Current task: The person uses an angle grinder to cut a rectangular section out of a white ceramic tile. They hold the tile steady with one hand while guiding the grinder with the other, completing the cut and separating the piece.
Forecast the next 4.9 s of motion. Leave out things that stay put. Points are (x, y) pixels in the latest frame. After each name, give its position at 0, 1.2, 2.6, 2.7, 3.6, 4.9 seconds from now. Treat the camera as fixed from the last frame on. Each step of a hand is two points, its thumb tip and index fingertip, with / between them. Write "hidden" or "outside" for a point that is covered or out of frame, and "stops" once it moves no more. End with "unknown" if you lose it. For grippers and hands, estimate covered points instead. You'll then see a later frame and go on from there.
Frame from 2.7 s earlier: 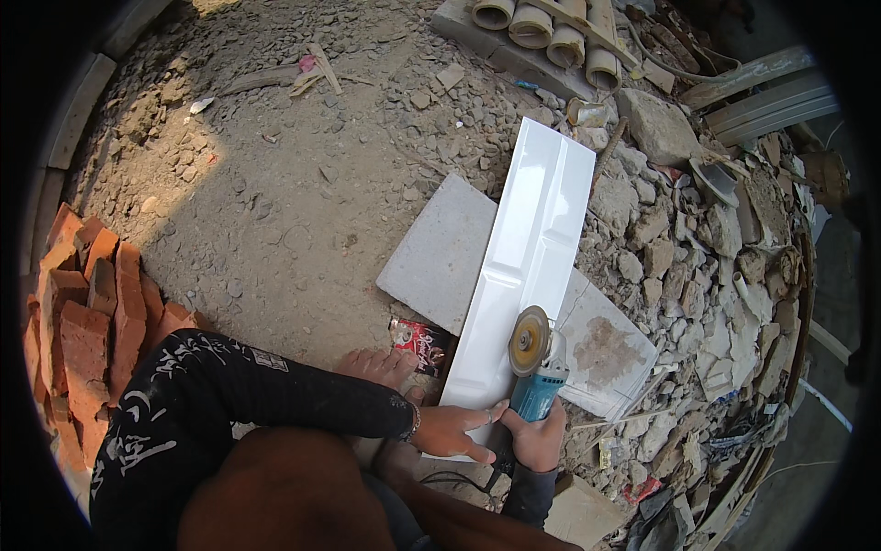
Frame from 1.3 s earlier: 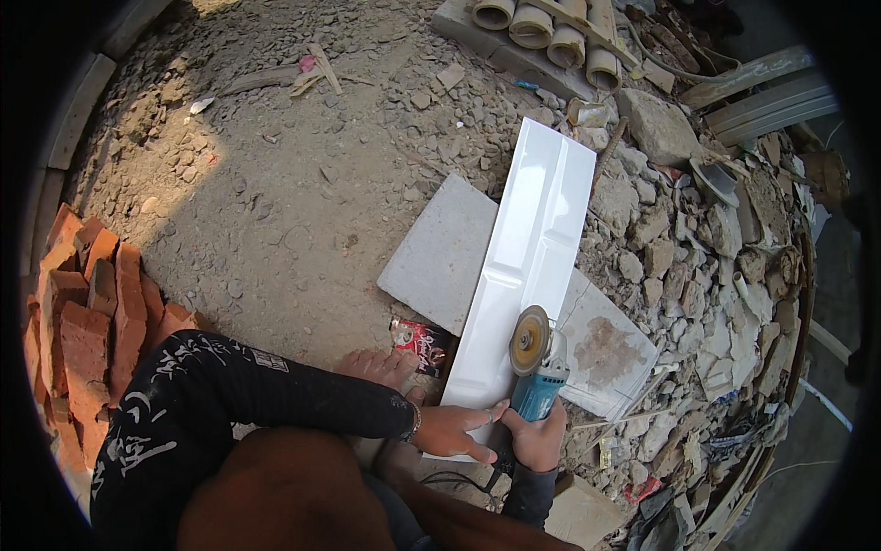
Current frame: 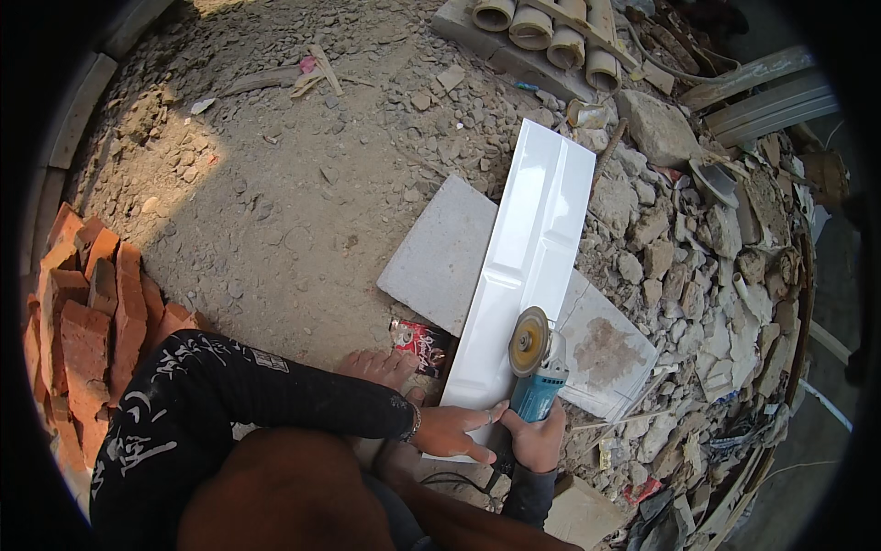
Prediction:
white ceramic tile: (522, 284) (516, 287) (512, 296) (513, 304) (522, 318) (518, 310)
teal angle grinder: (537, 383) (573, 409) (586, 432) (581, 438) (538, 414) (543, 403)
left hand: (492, 460)/(493, 405) (457, 400)/(451, 379) (482, 227)/(435, 235) (490, 235)/(444, 239) (491, 281)/(483, 244) (508, 467)/(494, 446)
right hand: (503, 410)/(522, 392) (539, 427)/(559, 414) (551, 449)/(571, 434) (544, 455)/(567, 441) (503, 441)/(523, 427) (512, 432)/(530, 417)

